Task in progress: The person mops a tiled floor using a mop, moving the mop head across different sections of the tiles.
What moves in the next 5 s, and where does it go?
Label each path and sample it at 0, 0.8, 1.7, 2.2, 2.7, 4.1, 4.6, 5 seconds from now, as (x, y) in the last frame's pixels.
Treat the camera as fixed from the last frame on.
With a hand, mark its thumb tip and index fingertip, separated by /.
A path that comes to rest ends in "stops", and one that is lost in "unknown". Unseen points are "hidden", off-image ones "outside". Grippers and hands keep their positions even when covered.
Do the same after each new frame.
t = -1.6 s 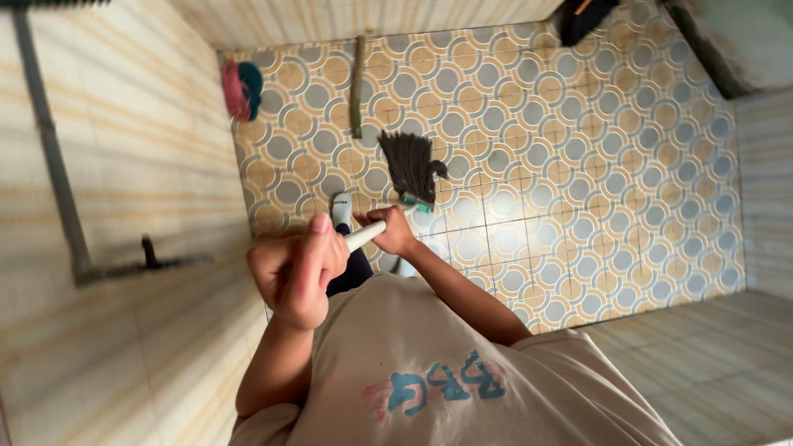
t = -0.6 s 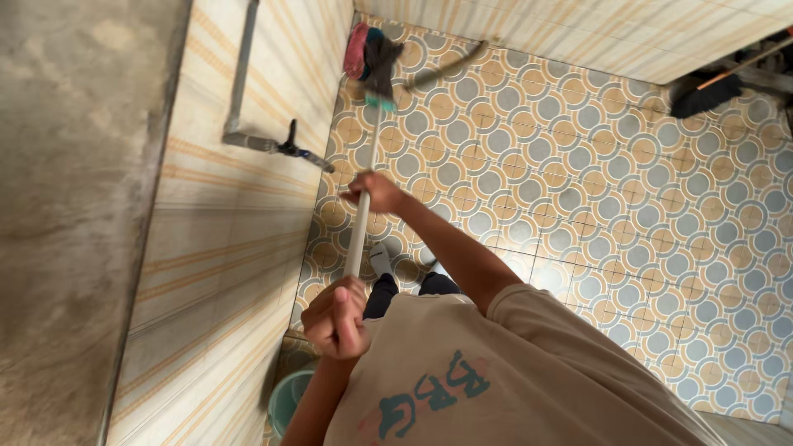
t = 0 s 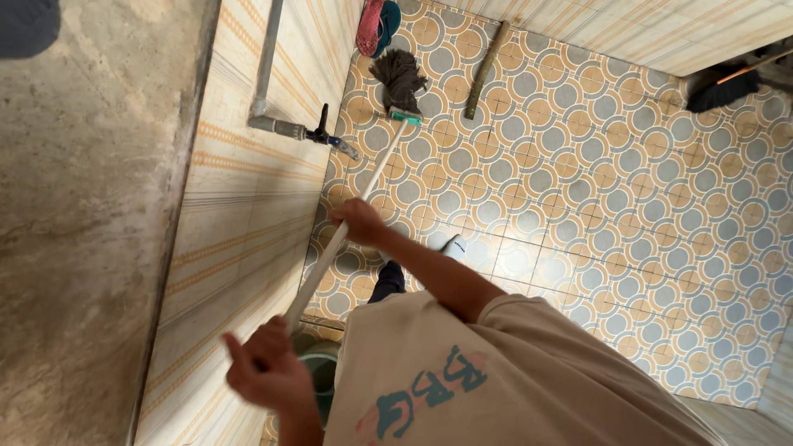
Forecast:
string mop with white handle: (375, 177) (457, 75) (409, 156) (553, 192) (564, 141) (703, 127) (757, 208) (664, 189)
left hand: (222, 342)/(262, 374) (413, 207)/(413, 207) (535, 281)/(491, 312) (724, 282)/(678, 287) (619, 156)/(615, 153) outside outside outside
right hand: (340, 227)/(343, 227) (424, 125)/(430, 126) (396, 190)/(401, 185) (596, 235)/(572, 211) (623, 184)/(600, 166) (692, 166)/(692, 176) outside/(781, 247) (687, 200)/(674, 209)

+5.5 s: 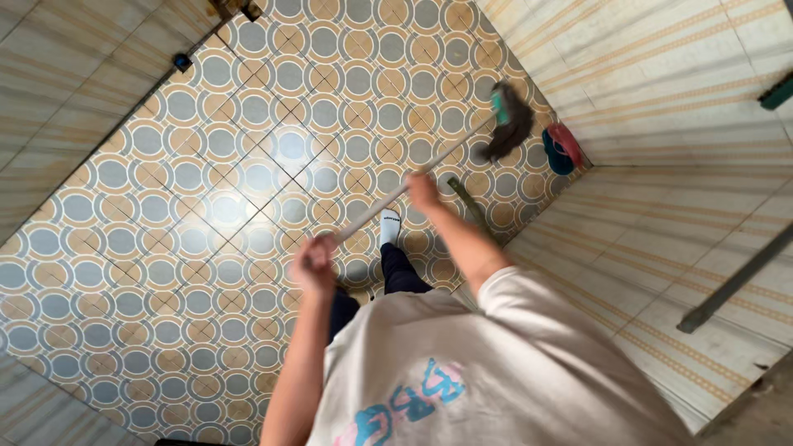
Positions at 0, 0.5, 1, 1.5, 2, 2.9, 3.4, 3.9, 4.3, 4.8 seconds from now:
string mop with white handle: (440, 159) (408, 186) (289, 310) (341, 253) (465, 145) (256, 328) (298, 299) (420, 122) (425, 115) (300, 173)
left hand: (306, 243)/(315, 263) (289, 286)/(307, 299) outside (205, 420)/(227, 434) (393, 228)/(402, 252) outside outside (348, 215)/(364, 210) (351, 205)/(369, 231) (182, 326)/(219, 340)
right hand: (405, 178)/(407, 182) (379, 216)/(371, 207) (275, 362)/(271, 356) (322, 289)/(320, 287) (441, 173)/(444, 166) (257, 378)/(260, 378) (296, 344)/(293, 341) (397, 162)/(400, 159) (396, 154)/(407, 149) (297, 214)/(297, 213)

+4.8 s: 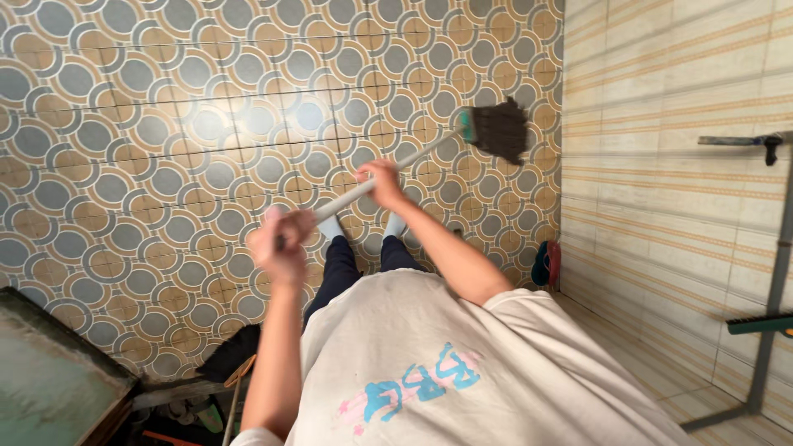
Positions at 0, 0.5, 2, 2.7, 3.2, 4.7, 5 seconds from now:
string mop with white handle: (415, 156) (284, 200) (413, 99) (334, 141) (494, 2) (300, 192) (385, 159)
left hand: (268, 216)/(286, 248) (70, 370)/(123, 388) (282, 168)/(300, 197) (200, 275)/(222, 296) (407, 54)/(420, 69) (139, 357)/(176, 387) (232, 243)/(251, 276)
right hand: (361, 180)/(362, 179) (243, 253)/(253, 252) (366, 148)/(359, 139) (312, 200)/(303, 197) (456, 53)/(453, 49) (270, 250)/(279, 246) (343, 202)/(336, 200)

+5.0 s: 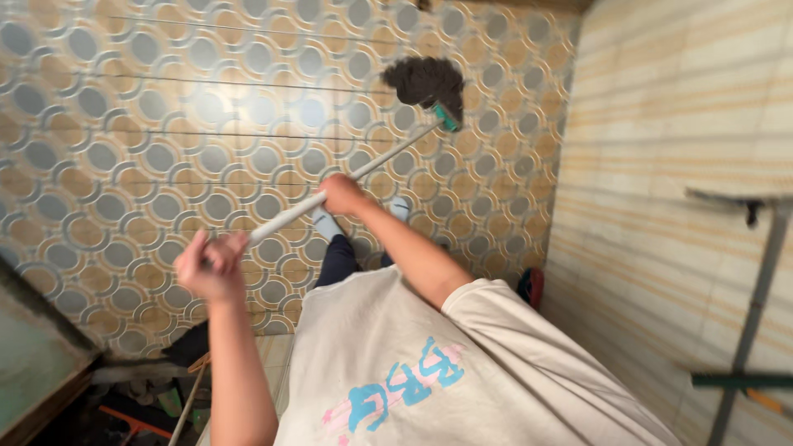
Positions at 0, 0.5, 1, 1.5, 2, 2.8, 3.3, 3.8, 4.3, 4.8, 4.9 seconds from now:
string mop with white handle: (369, 167) (542, 177) (436, 178) (294, 238) (444, 229) (444, 214) (418, 182) (518, 290) (488, 236) (383, 199) (389, 213)
left hand: (197, 236)/(212, 271) (463, 181)/(456, 211) (278, 210)/(288, 244) (29, 349)/(69, 381) (317, 223)/(315, 250) (314, 225)/(313, 264) (253, 210)/(251, 254) (485, 236)/(463, 262) (422, 212)/(400, 251) (216, 240)/(221, 288) (230, 222)/(233, 267)
right hand: (325, 203)/(319, 201) (481, 184)/(487, 191) (373, 204)/(367, 196) (238, 268)/(244, 267) (393, 230)/(389, 219) (381, 218)/(377, 202) (347, 179)/(353, 188) (473, 260)/(470, 261) (429, 201)/(429, 220) (319, 199)/(321, 197) (334, 211)/(331, 199)

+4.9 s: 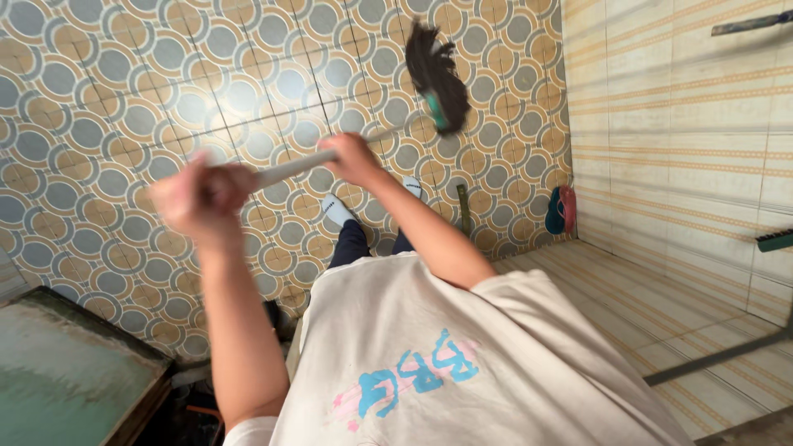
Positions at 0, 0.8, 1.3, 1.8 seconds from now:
string mop with white handle: (374, 138) (357, 86) (209, 64) outside
left hand: (193, 158)/(214, 208) (173, 85)/(202, 137) (99, 256)/(159, 269) (268, 51)/(299, 61)
right hand: (326, 160)/(319, 148) (318, 109)/(319, 108) (225, 155)/(224, 157) (368, 45)/(361, 39)

